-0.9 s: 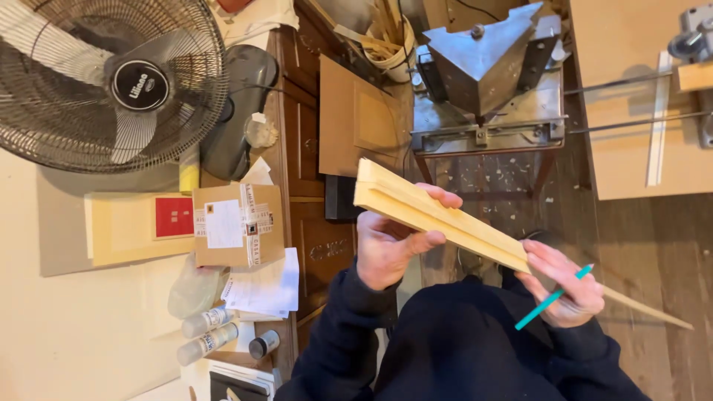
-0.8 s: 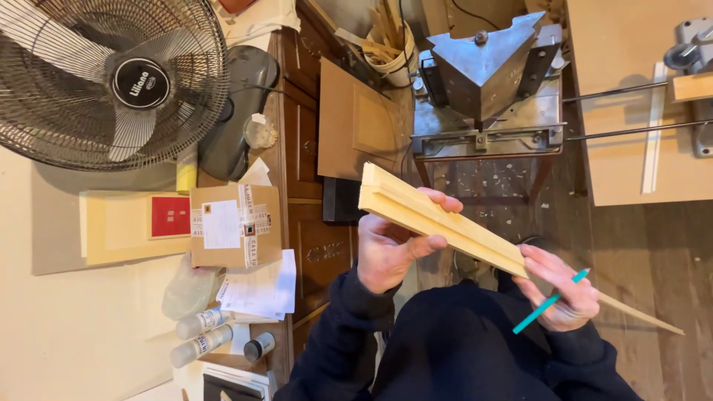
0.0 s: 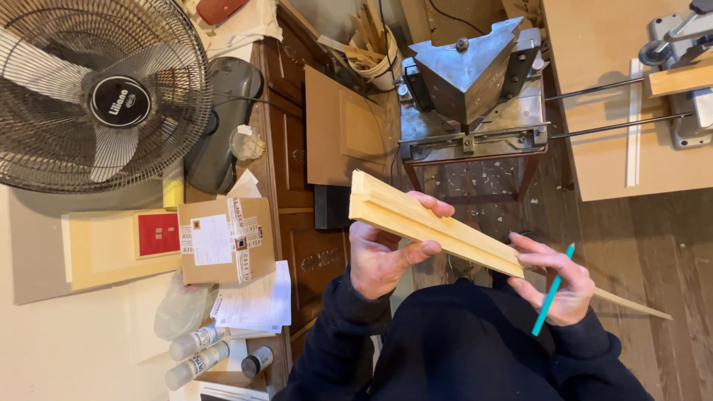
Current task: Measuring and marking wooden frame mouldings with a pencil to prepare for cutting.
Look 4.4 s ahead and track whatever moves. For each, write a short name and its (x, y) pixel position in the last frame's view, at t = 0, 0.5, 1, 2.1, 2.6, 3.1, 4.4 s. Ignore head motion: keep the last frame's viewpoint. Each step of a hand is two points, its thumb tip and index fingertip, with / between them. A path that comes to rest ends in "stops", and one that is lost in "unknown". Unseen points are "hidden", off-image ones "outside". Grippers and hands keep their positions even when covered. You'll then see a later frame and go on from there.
short mitred wooden moulding: (435, 227) (412, 219) (403, 215) (444, 229) stops
long wooden moulding strip: (599, 293) (597, 276) (597, 265) (598, 292) (595, 286) (588, 283) (585, 277)
teal pencil: (554, 290) (543, 287) (532, 287) (547, 301) (547, 296) stops
left hand: (438, 247)/(430, 206) (431, 240)/(420, 194) (426, 224)/(411, 186) (457, 246)/(434, 196) (371, 208)/(401, 181) (364, 196)/(395, 191) (396, 222)/(405, 189)
right hand: (511, 281)/(522, 256) (502, 275)/(515, 255) (499, 260)/(521, 250) (515, 268)/(531, 256) (514, 263)/(531, 253) (514, 264)/(531, 254) (508, 264)/(527, 255)

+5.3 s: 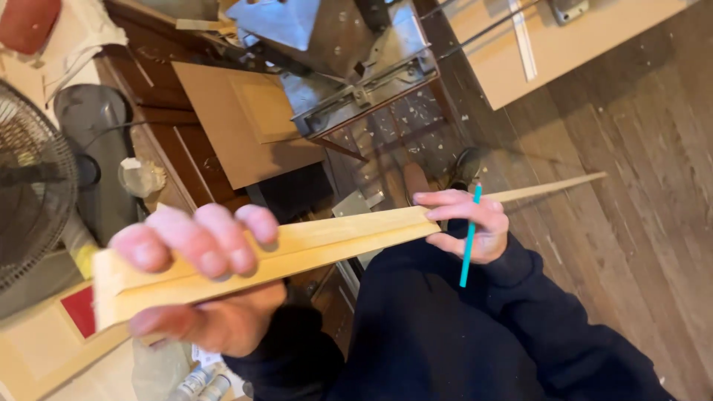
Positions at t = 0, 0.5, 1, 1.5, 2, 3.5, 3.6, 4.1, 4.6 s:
short mitred wooden moulding: (278, 252) (269, 262) (261, 265) (251, 266) (228, 248) (156, 194) (152, 196) (148, 198) (148, 201)
long wooden moulding strip: (507, 196) (521, 196) (521, 196) (517, 198) (510, 206) (406, 210) (404, 209) (401, 208) (398, 208)
teal pencil: (470, 235) (474, 236) (470, 229) (467, 233) (458, 231) (457, 244) (457, 246) (444, 250) (438, 249)
left hand: (137, 328)/(174, 265) (116, 345)/(160, 280) (98, 355)/(146, 288) (71, 360)/(127, 293) (191, 306)/(190, 193) (336, 224)/(320, 188) stops
right hand: (428, 235)/(433, 209) (428, 244)/(433, 220) (427, 244)/(433, 220) (422, 246)/(427, 225) (415, 241)/(417, 222) (416, 235)/(416, 222) (412, 237)/(414, 221) (409, 242)/(415, 224) (401, 241)/(406, 223)

